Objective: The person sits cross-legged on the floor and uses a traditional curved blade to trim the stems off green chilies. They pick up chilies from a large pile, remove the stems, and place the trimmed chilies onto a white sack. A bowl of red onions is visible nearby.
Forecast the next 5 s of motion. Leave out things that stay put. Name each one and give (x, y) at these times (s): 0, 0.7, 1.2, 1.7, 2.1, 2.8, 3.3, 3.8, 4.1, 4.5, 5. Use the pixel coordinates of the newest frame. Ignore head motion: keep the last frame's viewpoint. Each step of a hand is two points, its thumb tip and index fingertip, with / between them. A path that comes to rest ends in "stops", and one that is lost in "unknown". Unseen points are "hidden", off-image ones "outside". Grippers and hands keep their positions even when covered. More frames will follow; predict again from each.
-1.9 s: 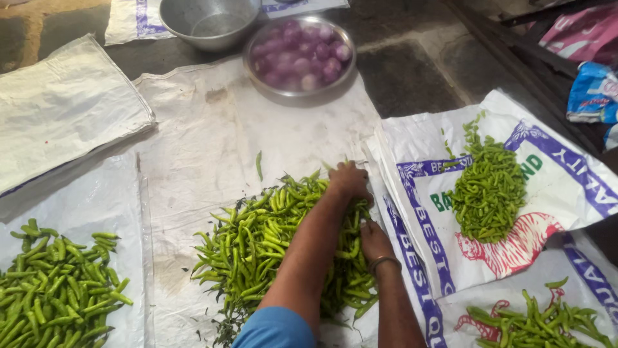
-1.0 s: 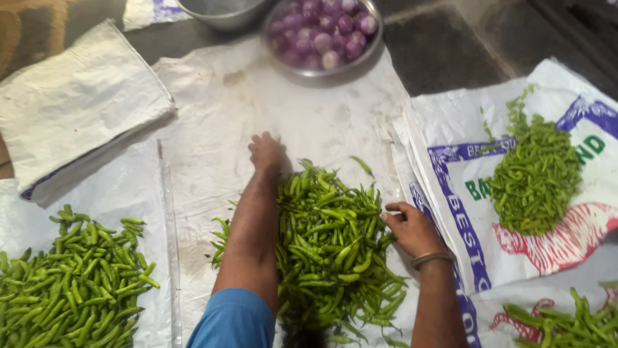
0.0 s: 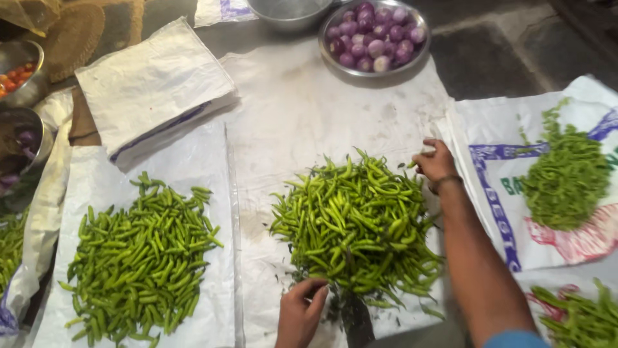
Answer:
green chili: hidden hidden hidden hidden (372, 266) (332, 269) hidden hidden hidden hidden hidden
green chili: hidden hidden hidden hidden hidden hidden hidden (400, 246) (347, 278) (344, 265) (339, 292)
left hand: (322, 289)/(322, 282) (319, 276)/(319, 270) (328, 271)/(328, 266) (322, 272)/(322, 266) (325, 280)/(324, 277) (331, 273)/(330, 266) (232, 268)/(229, 263) (282, 262)/(288, 261) (306, 266)/(308, 261) (323, 264)/(324, 260) (338, 299)/(338, 283)
right hand: (415, 160)/(422, 148) (358, 269)/(357, 262) (357, 266)/(356, 258) (359, 270)/(359, 263) (362, 270)/(362, 264) (344, 268)/(346, 265) (416, 239)/(411, 242) (393, 258)/(397, 254) (353, 284)/(357, 272) (346, 272)/(351, 262) (354, 293)/(354, 272)

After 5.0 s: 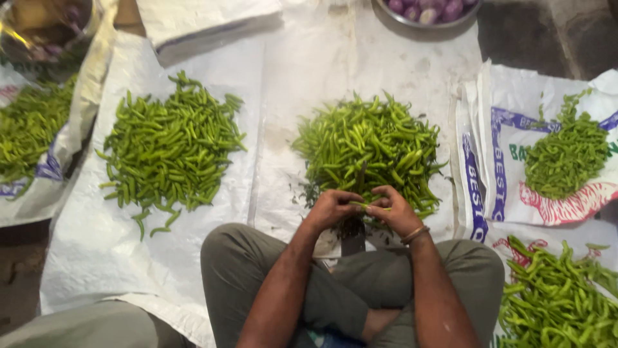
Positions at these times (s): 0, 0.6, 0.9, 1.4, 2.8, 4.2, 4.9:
green chili: (359, 205) (353, 191) (355, 197) (358, 192) hidden hidden hidden
green chili: hidden hidden hidden hidden (388, 192) (351, 193) hidden
left hand: (359, 207)/(360, 197) (353, 193)/(354, 189) (351, 193)/(350, 190) (352, 193)/(349, 183) (339, 187)/(339, 187) (350, 195)/(351, 191) (295, 170)/(298, 170)
right hand: (372, 208)/(374, 194) (366, 193)/(366, 190) (365, 194)/(367, 193) (374, 200)/(375, 189) (384, 192)/(380, 189) (367, 192)/(365, 191) (398, 182)/(407, 182)

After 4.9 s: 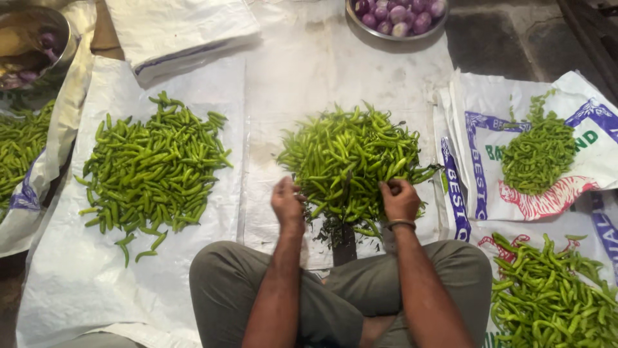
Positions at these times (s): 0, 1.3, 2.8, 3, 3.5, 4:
green chili: (390, 176) (346, 211) hidden hidden hidden hidden
green chili: hidden hidden (367, 199) (363, 197) (346, 203) hidden
left hand: (283, 178)/(286, 178) (348, 211)/(346, 201) (336, 191)/(334, 188) (341, 195)/(340, 191) (348, 212)/(346, 199) (328, 191)/(328, 189)
right hand: (386, 182)/(395, 182) (358, 208)/(356, 203) (375, 202)/(379, 199) (374, 200)/(377, 196) (363, 208)/(365, 204) (375, 195)/(375, 195)

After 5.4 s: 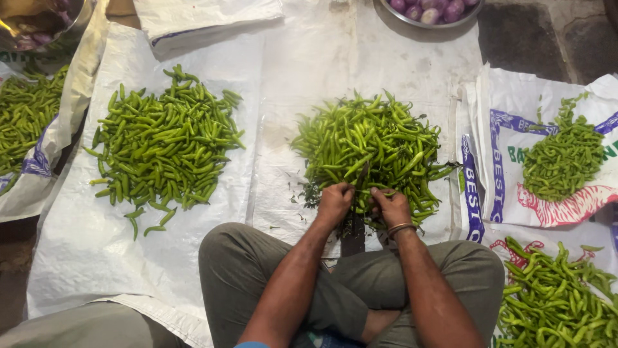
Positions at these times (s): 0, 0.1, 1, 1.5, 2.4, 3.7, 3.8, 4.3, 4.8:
green chili: hidden hidden hidden (433, 157) (368, 198) hidden hidden hidden hidden
left hand: (352, 190)/(353, 189) (350, 197)/(351, 196) (324, 178)/(323, 175) (317, 173)/(316, 171) (350, 195)/(348, 196) (308, 175)/(310, 175) (322, 178)/(324, 178) (372, 199)/(374, 198) (354, 198)/(355, 194)
right hand: (373, 190)/(374, 195) (374, 193)/(375, 200) (424, 184)/(421, 182) (424, 161)/(429, 166) (373, 199)/(376, 193) (408, 191)/(415, 182) (410, 194)/(417, 187) (383, 198)/(378, 193) (442, 192)/(439, 187)

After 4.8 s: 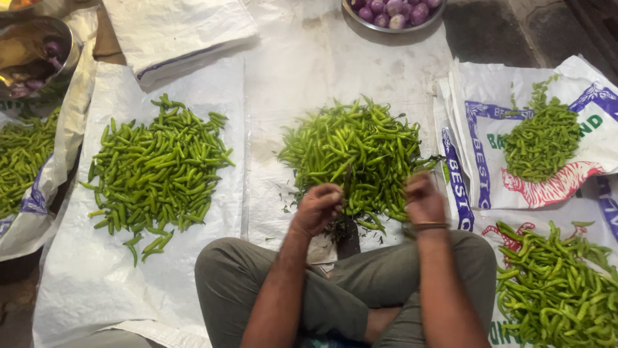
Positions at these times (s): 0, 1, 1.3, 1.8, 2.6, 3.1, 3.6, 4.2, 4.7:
green chili: hidden (410, 176) (366, 191) (360, 196) hidden hidden hidden hidden hidden
green chili: hidden hidden hidden hidden hidden (342, 172) (327, 183) (315, 204) hidden
left hand: (337, 194)/(338, 190) (326, 191)/(325, 187) (328, 186)/(327, 185) (336, 193)/(338, 194) (319, 184)/(319, 183) (336, 184)/(337, 190) (318, 183)/(314, 188) (313, 179)/(317, 189) (337, 189)/(337, 186)
right hand: (421, 178)/(419, 174) (423, 173)/(416, 171) (368, 191)/(367, 189) (365, 199)/(366, 192) (373, 189)/(372, 189) (345, 252)/(339, 242) (359, 258)/(360, 230) (355, 197)/(354, 195) (363, 192)/(361, 190)

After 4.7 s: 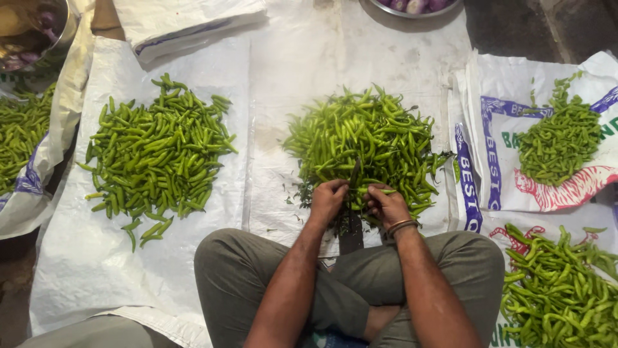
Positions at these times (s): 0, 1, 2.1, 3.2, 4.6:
green chili: (375, 191) (351, 195) hidden hidden hidden
left hand: (346, 186)/(346, 182) (349, 196)/(350, 191) (339, 187)/(338, 184) (345, 193)/(342, 194) (315, 177)/(314, 174)
right hand: (372, 189)/(371, 187) (361, 197)/(361, 194) (378, 198)/(377, 193) (367, 192)/(368, 190) (352, 207)/(357, 190)

